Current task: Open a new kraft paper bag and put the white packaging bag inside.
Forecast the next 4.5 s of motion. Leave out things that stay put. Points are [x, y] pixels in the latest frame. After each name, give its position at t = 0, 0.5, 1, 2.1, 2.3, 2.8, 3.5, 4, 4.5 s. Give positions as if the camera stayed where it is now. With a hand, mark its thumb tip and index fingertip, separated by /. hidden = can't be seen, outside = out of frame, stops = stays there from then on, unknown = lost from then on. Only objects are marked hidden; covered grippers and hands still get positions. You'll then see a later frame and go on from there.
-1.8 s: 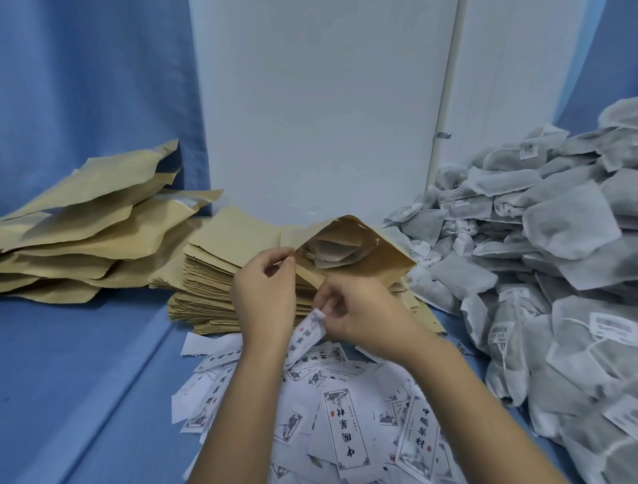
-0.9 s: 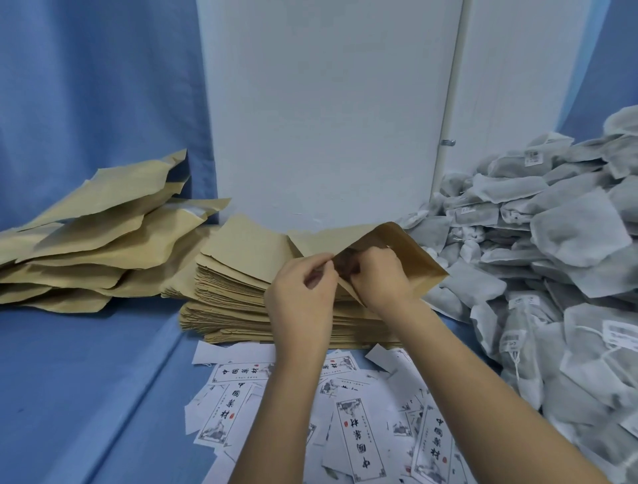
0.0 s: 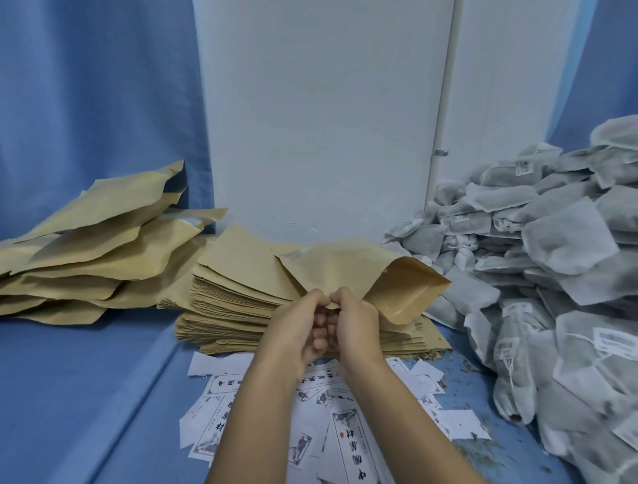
kraft paper bag: [359, 275] [355, 276] [353, 278] [326, 279] [320, 278] [303, 276] [284, 274] [271, 268] [278, 270]
left hand: [330, 304]/[327, 310] [323, 303]/[316, 308] [318, 304]/[305, 307] [322, 299]/[320, 309] [325, 300]/[330, 314] [319, 298]/[317, 308] [331, 303]/[329, 316] [321, 304]/[317, 316] [299, 292]/[301, 306]
right hand: [326, 301]/[320, 309] [344, 296]/[349, 312] [353, 299]/[360, 311] [340, 303]/[345, 317] [335, 304]/[339, 319] [344, 298]/[347, 317] [337, 309]/[348, 319] [327, 307]/[335, 318] [334, 299]/[345, 320]

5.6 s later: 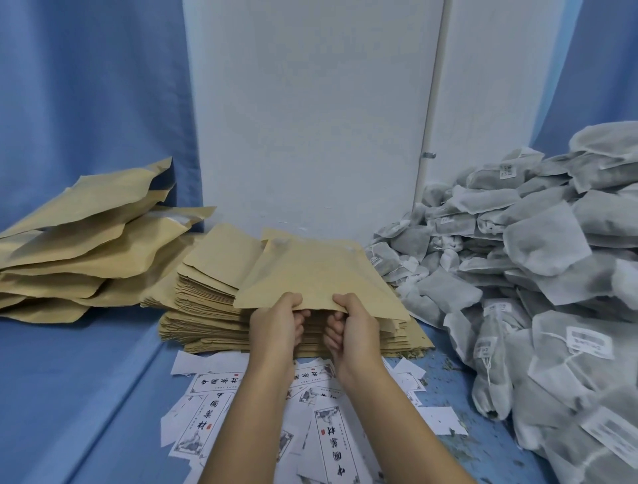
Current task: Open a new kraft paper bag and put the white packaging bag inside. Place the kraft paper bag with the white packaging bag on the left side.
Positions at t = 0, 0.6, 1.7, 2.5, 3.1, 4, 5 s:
kraft paper bag: [319, 277] [322, 279] [228, 254] [56, 160] [12, 219] stops
kraft paper bag: hidden hidden [341, 279] [341, 279] [341, 279] [310, 279] [313, 275]
left hand: [299, 297]/[303, 309] [262, 294]/[273, 303] [229, 275]/[220, 261] [87, 185]/[94, 184] [193, 227]/[198, 216] [210, 279]/[235, 280] [327, 303]/[337, 287]
right hand: [331, 298]/[340, 315] [338, 302]/[346, 320] [300, 283]/[302, 275] [145, 192]/[139, 191] [240, 250]/[234, 241] [314, 317]/[299, 308] [339, 309]/[341, 295]

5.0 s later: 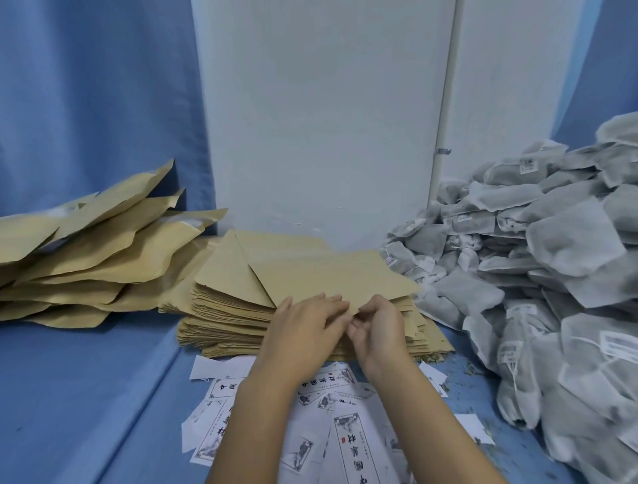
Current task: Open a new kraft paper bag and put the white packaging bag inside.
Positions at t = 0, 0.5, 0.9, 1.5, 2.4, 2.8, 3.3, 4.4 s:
kraft paper bag: [327, 276] [328, 278] [332, 275] [334, 276] [334, 277] [333, 274] [333, 276] [357, 256]
left hand: [344, 307]/[353, 290] [334, 300]/[342, 285] [325, 305]/[335, 294] [321, 310]/[337, 297] [324, 309]/[337, 298] [329, 293]/[337, 294] [329, 290]/[334, 292] [323, 279]/[328, 268]
right hand: [356, 312]/[358, 299] [350, 314]/[345, 295] [332, 317]/[342, 315] [340, 321]/[343, 305] [335, 321]/[339, 314] [332, 306]/[334, 301] [341, 317]/[344, 311] [341, 295]/[343, 270]

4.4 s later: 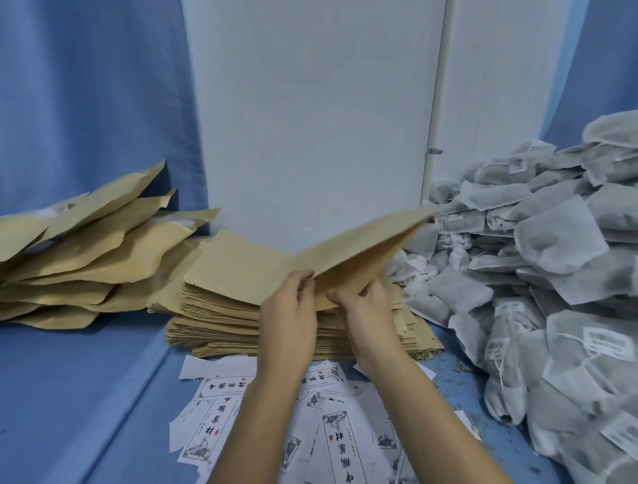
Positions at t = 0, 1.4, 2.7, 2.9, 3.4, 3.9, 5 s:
kraft paper bag: [349, 255] [295, 282] [311, 274] [306, 275] [320, 283] [363, 279] [369, 258]
bunch of white packaging sachets: [460, 289] [460, 289] [460, 289] [460, 289] [460, 289] [460, 289] [444, 283]
left hand: [312, 278]/[317, 267] [281, 313]/[285, 300] [281, 263]/[277, 243] [300, 267]/[281, 232] [290, 269]/[296, 261] [324, 265]/[329, 259] [326, 249]/[334, 248]
right hand: [330, 294]/[332, 269] [353, 300]/[328, 261] [351, 280]/[366, 248] [342, 264]/[364, 251] [422, 264]/[396, 255] [421, 308]/[413, 300] [454, 273]/[468, 278]

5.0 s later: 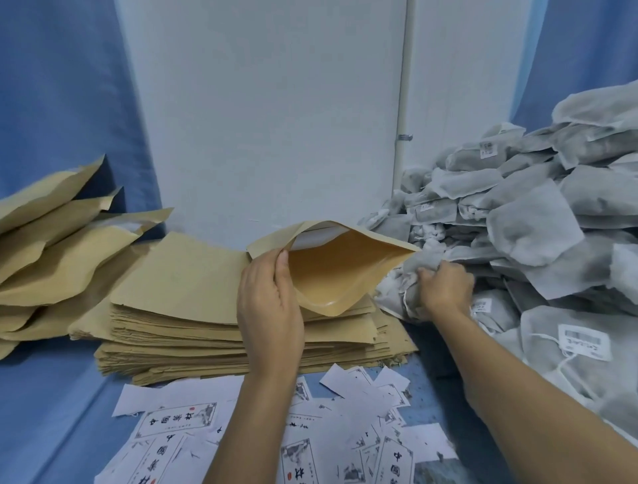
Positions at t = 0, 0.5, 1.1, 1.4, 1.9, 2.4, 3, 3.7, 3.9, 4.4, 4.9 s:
kraft paper bag: [329, 261] [324, 264] [297, 230] [267, 220] [272, 257] [305, 271] [322, 262] [333, 256] [332, 255] [334, 257] [325, 239]
bunch of white packaging sachets: [417, 279] [412, 287] [385, 261] [362, 312] [312, 277] [314, 267] [318, 254] [325, 245] [324, 244] [324, 247] [313, 229]
bunch of white packaging sachets: hidden hidden [409, 307] [409, 307] [409, 307] [409, 307] [394, 286] [400, 268] [394, 274] [397, 283] [405, 255]
left hand: [277, 255]/[289, 251] [270, 260]/[281, 255] [231, 231]/[244, 229] [208, 221]/[221, 221] [269, 265]/[273, 263] [286, 276]/[292, 278] [282, 251]/[290, 255] [285, 250]/[293, 250] [286, 250]/[293, 250] [286, 250]/[294, 249] [270, 237]/[280, 232]
right hand: [427, 267]/[441, 271] [414, 275]/[440, 283] [395, 241]/[395, 213] [348, 274]/[325, 266] [327, 267]/[316, 260] [314, 272]/[303, 290] [411, 271]/[395, 284] [401, 293]/[403, 271] [405, 278]/[402, 275] [390, 284]/[426, 278] [404, 250]/[420, 247]

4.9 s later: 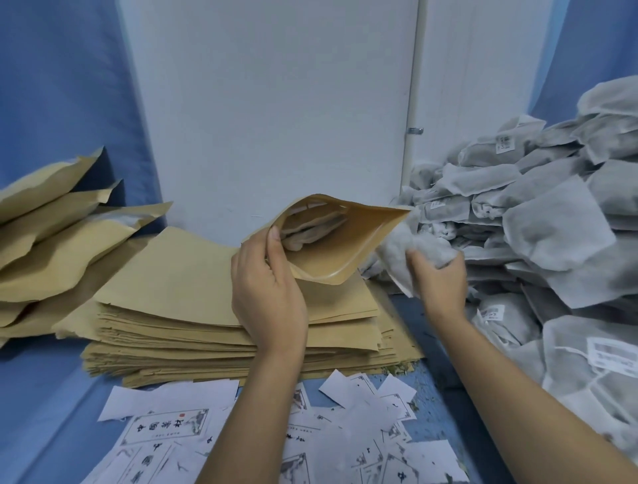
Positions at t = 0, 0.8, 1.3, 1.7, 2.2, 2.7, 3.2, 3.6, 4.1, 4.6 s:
kraft paper bag: [327, 237] [250, 240] [291, 257] [313, 268] [327, 270] [372, 270] [397, 266] [377, 262] [314, 269] [317, 274]
bunch of white packaging sachets: [414, 255] [341, 279] [321, 277] [335, 274] [355, 271] [379, 266] [391, 261] [367, 256] [292, 265] [295, 270]
white packaging sachet: [556, 226] [556, 226] [556, 226] [556, 226] [556, 226] [556, 226] [540, 237] [487, 254] [419, 276] [406, 278]
left hand: [267, 233]/[279, 228] [247, 244]/[253, 245] [296, 263]/[296, 259] [312, 272]/[313, 266] [321, 269]/[326, 262] [353, 267]/[354, 255] [350, 259]/[359, 248] [315, 260]/[326, 248] [230, 263]/[239, 254] [233, 264]/[246, 255]
right hand: [412, 249]/[430, 247] [359, 265]/[336, 269] [321, 257]/[311, 264] [322, 275]/[312, 278] [332, 265]/[332, 290] [492, 238]/[488, 263] [549, 238]/[517, 269] [459, 266]/[465, 268] [389, 281]/[378, 301] [409, 318]/[417, 266]

